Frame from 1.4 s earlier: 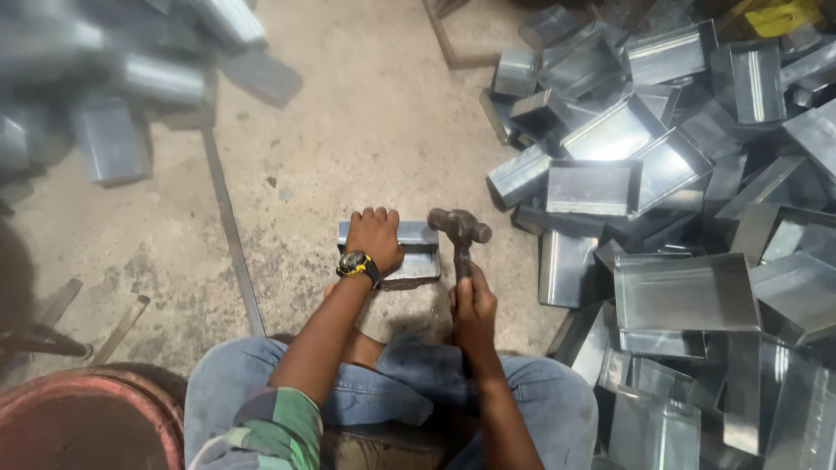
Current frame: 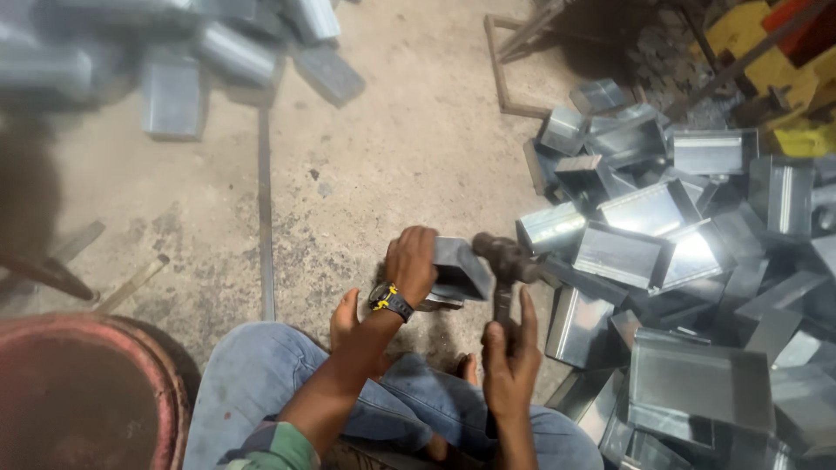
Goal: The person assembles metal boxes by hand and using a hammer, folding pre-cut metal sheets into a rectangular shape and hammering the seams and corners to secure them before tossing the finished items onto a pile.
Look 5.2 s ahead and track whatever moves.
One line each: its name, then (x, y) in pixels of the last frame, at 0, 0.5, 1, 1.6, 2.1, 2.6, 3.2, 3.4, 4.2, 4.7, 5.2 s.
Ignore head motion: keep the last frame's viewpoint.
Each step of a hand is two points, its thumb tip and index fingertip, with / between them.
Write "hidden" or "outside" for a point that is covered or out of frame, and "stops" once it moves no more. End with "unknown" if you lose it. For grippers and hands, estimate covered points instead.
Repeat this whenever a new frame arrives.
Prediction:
ball-peen hammer: (503, 303) (502, 294) (520, 302) (545, 316) (511, 303) (495, 300) (525, 313) (479, 305) (616, 339) (542, 309) (496, 305)
folded sheet-metal box: (447, 269) (433, 279) (439, 269) (420, 279) (418, 276) (416, 274) (453, 274) (444, 269) (415, 275) stops
left hand: (427, 257)/(434, 242) (439, 257)/(440, 252) (410, 269)/(399, 237) (425, 288)/(424, 266) (426, 286)/(421, 264) (424, 275)/(420, 259) (421, 283)/(417, 262) (421, 285)/(417, 266) (428, 282)/(427, 265) (427, 279)/(427, 262) (430, 272)/(430, 260)
right hand: (493, 326)/(519, 294) (496, 312)/(513, 278) (508, 327)/(530, 296) (529, 345)/(557, 309) (505, 321)/(521, 291) (487, 322)/(503, 292) (511, 339)/(542, 301) (469, 330)/(486, 295) (577, 363)/(627, 339) (531, 334)/(550, 306) (493, 326)/(508, 298)

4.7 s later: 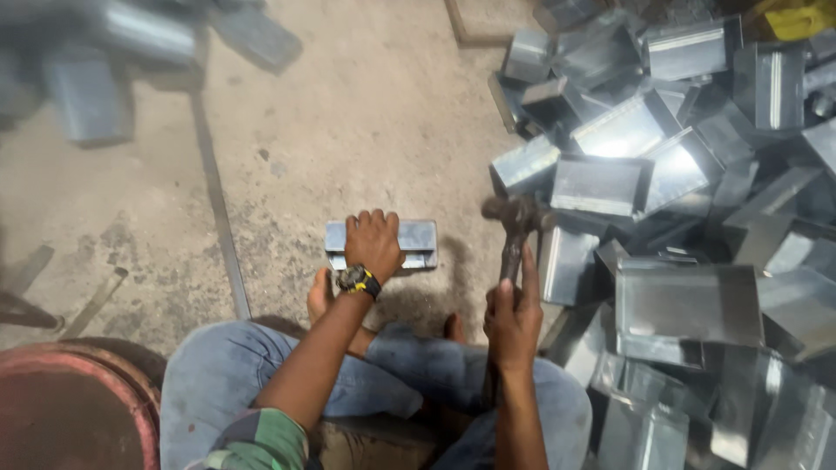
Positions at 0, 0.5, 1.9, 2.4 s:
ball-peen hammer: (511, 258) (464, 262) (501, 261) (564, 268)
folded sheet-metal box: (381, 243) (382, 243) (393, 225) hidden
left hand: (393, 245)/(389, 228) (394, 237)/(392, 224) (360, 232)/(353, 230) (397, 198)/(387, 190)
right hand: (501, 286)/(519, 254) (462, 284)/(477, 252) (490, 279)/(512, 251) (558, 273)/(579, 257)

